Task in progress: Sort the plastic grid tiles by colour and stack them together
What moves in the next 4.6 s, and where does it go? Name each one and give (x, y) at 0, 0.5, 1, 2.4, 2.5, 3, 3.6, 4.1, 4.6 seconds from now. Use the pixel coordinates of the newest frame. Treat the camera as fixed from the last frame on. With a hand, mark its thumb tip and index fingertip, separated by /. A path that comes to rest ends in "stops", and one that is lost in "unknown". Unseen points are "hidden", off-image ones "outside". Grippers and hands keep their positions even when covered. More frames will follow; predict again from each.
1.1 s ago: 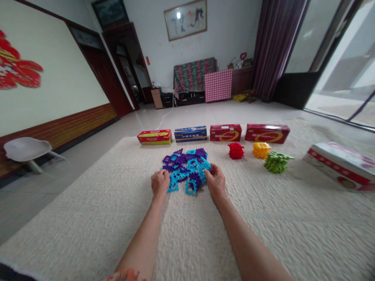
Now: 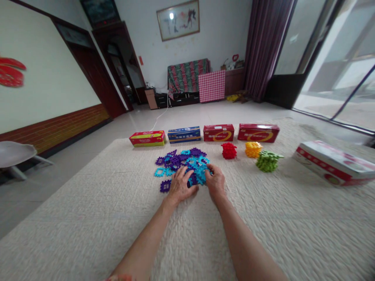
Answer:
small stack of light blue tiles: (203, 170) (205, 172) (207, 172) (234, 176) (234, 175) (241, 179) stops
left hand: (196, 186)/(193, 171) (199, 168)/(206, 165) (199, 167)/(203, 162) (216, 177)/(223, 177) (216, 177)/(223, 177) (216, 177)/(222, 177) (213, 175)/(216, 176) (210, 172)/(212, 174) (206, 171)/(207, 171)
right hand: (207, 170)/(205, 166) (209, 170)/(206, 166) (213, 168)/(211, 164) (234, 181)/(232, 173) (234, 180)/(232, 171) (248, 186)/(238, 174) (243, 184)/(236, 174) stops

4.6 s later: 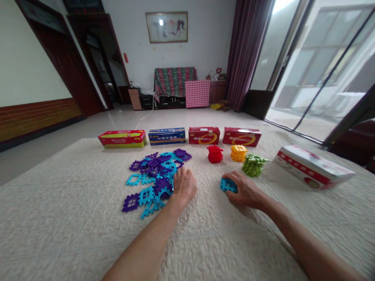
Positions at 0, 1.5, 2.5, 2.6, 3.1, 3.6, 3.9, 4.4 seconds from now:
small stack of light blue tiles: (229, 185) (228, 182) (198, 168) (198, 169) (212, 169) (216, 171) (215, 171) (190, 158)
left hand: (190, 177)/(191, 176) (193, 180)/(196, 181) (182, 163)/(181, 167) (182, 165)/(182, 170) (195, 171)/(200, 168) (191, 173)/(194, 175) (185, 166)/(190, 165) (172, 155)/(177, 154)
right hand: (230, 191)/(222, 180) (228, 190)/(223, 178) (198, 175)/(195, 166) (199, 176)/(195, 167) (211, 177)/(207, 168) (218, 178)/(212, 168) (217, 178)/(213, 169) (195, 166)/(189, 160)

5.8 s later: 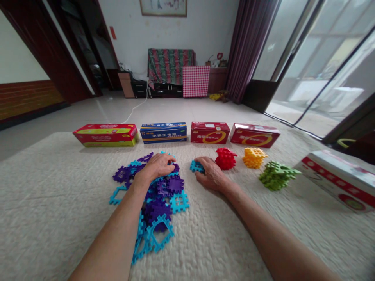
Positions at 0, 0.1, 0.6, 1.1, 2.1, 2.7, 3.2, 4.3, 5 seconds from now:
light blue triangular tile: (141, 247) (141, 247) (141, 247) (141, 247) (141, 247) (141, 247) (141, 247) (135, 263) (134, 268)
left hand: (172, 167)/(176, 162) (172, 166)/(176, 163) (171, 166)/(176, 163) (171, 165)/(179, 162) (159, 159)/(165, 160) (114, 183)/(123, 174) (121, 196)/(123, 183) (128, 223)/(141, 214) (128, 227)/(136, 227)
right hand: (198, 172)/(192, 163) (198, 172)/(193, 164) (198, 172)/(193, 164) (192, 175)/(185, 163) (179, 182)/(175, 178) (180, 182)/(177, 177) (154, 236)/(157, 216) (145, 248)/(144, 237) (148, 259)/(142, 242)

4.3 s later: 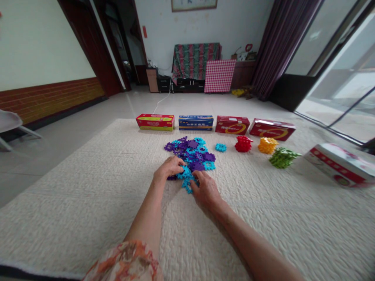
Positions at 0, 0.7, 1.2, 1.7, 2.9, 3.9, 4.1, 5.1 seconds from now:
light blue window grid tile: (185, 173) (184, 174) (182, 171) (183, 169) (192, 163) (209, 165) (223, 161) (225, 166)
light blue triangular tile: (187, 187) (187, 188) (188, 189) (189, 192) (225, 163) (232, 164) hidden hidden
left hand: (181, 170)/(186, 168) (181, 171)/(185, 173) (179, 169)/(182, 169) (181, 167)/(184, 165) (191, 161)/(189, 158) (193, 170)/(200, 162) (183, 161)/(187, 155) (175, 141)/(176, 141)
right hand: (192, 181)/(191, 177) (195, 186)/(190, 179) (192, 186)/(190, 182) (193, 189)/(189, 187) (222, 165)/(221, 161) (211, 164)/(211, 159) (225, 161)/(225, 154) (224, 162)/(224, 157)

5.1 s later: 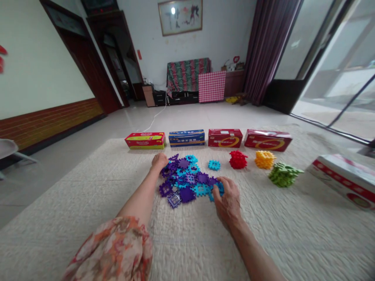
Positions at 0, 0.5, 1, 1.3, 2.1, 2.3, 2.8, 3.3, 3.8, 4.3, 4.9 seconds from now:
left hand: (165, 161)/(167, 160) (162, 157)/(163, 157) (194, 164)/(197, 164) (190, 177)/(191, 170) (173, 172)/(177, 166) (169, 175)/(173, 168) (189, 180)/(193, 174) (179, 180)/(181, 175) (173, 182)/(180, 180) (171, 178)/(177, 175) (175, 173)/(179, 169)
right hand: (216, 185)/(216, 179) (216, 185)/(215, 180) (219, 184)/(218, 177) (210, 188)/(210, 179) (207, 190)/(210, 180) (209, 189)/(212, 179) (216, 187)/(213, 182) (202, 200)/(195, 190) (196, 195)/(187, 186) (184, 185)/(185, 177) (178, 185)/(180, 173)

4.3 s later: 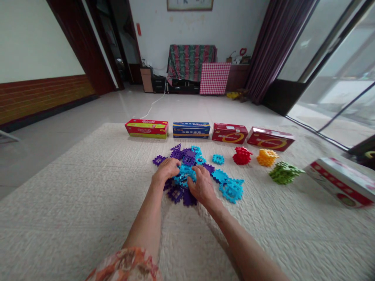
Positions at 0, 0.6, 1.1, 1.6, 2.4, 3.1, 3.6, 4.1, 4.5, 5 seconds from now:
left hand: (175, 169)/(182, 166) (180, 164)/(184, 161) (185, 158)/(187, 161) (174, 171)/(178, 163) (170, 173)/(173, 163) (186, 183)/(185, 176) (183, 179)/(185, 175) (221, 168)/(222, 162) (207, 175)/(209, 177) (211, 181)/(215, 180)
right hand: (190, 177)/(191, 169) (183, 176)/(186, 165) (200, 168)/(197, 159) (224, 167)/(221, 160) (179, 175)/(172, 167) (223, 175)/(222, 165) (220, 182)/(220, 174) (224, 182)/(223, 178) (218, 182)/(220, 177) (222, 179)/(221, 178)

